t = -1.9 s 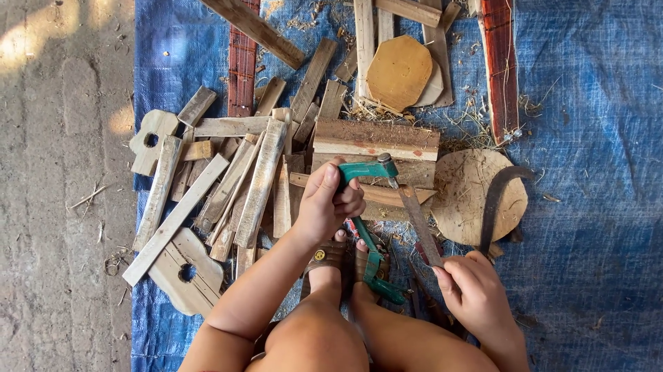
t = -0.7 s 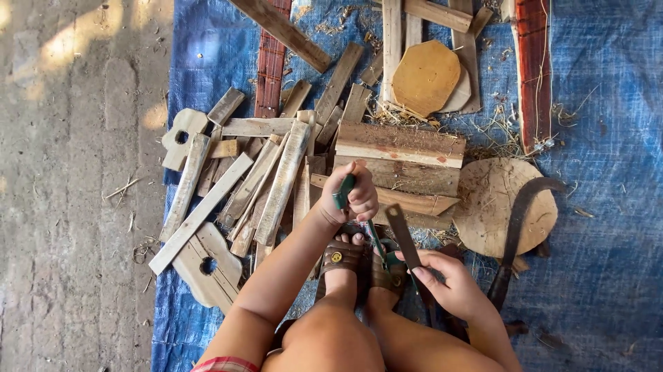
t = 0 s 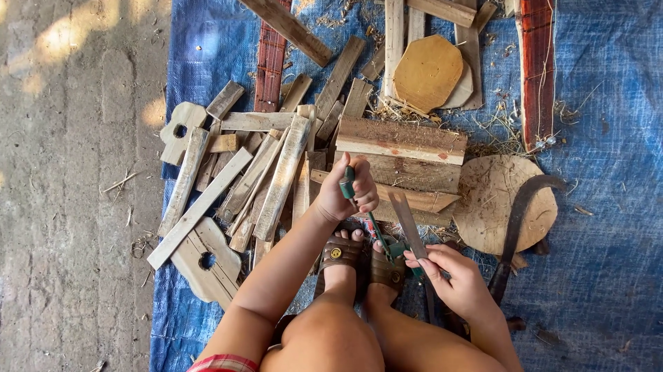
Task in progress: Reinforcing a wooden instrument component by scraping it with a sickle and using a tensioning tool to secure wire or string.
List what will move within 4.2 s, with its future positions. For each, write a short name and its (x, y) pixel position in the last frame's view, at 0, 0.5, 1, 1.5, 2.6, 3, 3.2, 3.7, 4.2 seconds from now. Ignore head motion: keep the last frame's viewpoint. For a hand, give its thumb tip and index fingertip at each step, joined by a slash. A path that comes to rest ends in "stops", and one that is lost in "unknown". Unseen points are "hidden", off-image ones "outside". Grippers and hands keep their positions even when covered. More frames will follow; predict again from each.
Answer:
green hacksaw frame: (374, 224) (384, 218) (385, 216) (384, 213) (410, 221) (411, 220) (417, 224) (418, 223) (420, 231)
flat metal saw blade: (411, 232) (400, 236) (410, 231) (413, 228) (413, 227) (411, 227) (410, 231) (373, 229) (364, 231)
left hand: (345, 152)/(352, 186) (348, 177)/(353, 184) (354, 164)/(361, 169) (365, 164)/(368, 166) (410, 198)/(401, 176) (414, 204)/(405, 179) (416, 208)/(407, 185) (416, 205)/(409, 182) (414, 229)/(418, 177)
right hand: (421, 264)/(417, 260) (421, 270)/(418, 265) (430, 270)/(430, 265) (430, 267)/(429, 263) (427, 257)/(425, 252) (424, 255)/(422, 248) (424, 251)/(420, 243) (416, 246)/(413, 237) (371, 254)/(373, 239)

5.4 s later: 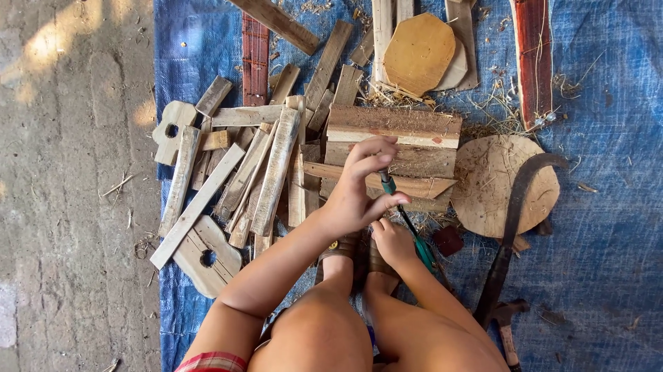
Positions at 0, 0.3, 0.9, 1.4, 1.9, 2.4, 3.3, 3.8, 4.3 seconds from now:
green hacksaw frame: (406, 218) (408, 218) (417, 227) (425, 234) (433, 231) (430, 228) (416, 216) (413, 212) (412, 211)
flat metal saw blade: (369, 228) (370, 231) (402, 243) (455, 274) (447, 257) (433, 244) (435, 238) (432, 227) (434, 227)
left hand: (410, 197)/(392, 155) (417, 197)/(406, 151) (422, 203)/(423, 165) (423, 209)/(418, 180) (416, 208)/(423, 184) (413, 194)/(420, 173) (405, 165)/(409, 145) (403, 158)/(407, 139) (404, 158)/(407, 137)
right hand: (377, 233)/(376, 227) (378, 237)/(378, 234) (429, 269)/(427, 262) (485, 326)/(485, 316) (470, 288)/(472, 282) (460, 288)/(464, 286) (463, 289)/(463, 281) (461, 284)/(462, 277) (463, 283)/(465, 277)

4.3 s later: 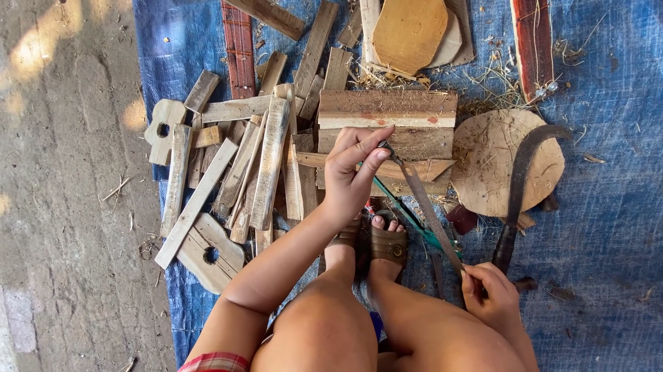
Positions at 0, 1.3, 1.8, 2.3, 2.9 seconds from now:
green hacksaw frame: (402, 209) (402, 209) (400, 208) (399, 207) (392, 198)
flat metal saw blade: (432, 218) (429, 216) (425, 212) (421, 205) (432, 196)
left hand: (390, 152)/(392, 130) (390, 153)/(391, 131) (388, 152)/(389, 130) (379, 148)/(379, 127) (361, 128)/(365, 105)
right hand: (464, 275)/(465, 268) (457, 272)/(457, 266) (453, 264)/(454, 258) (457, 251)/(456, 247) (451, 242)/(451, 238)

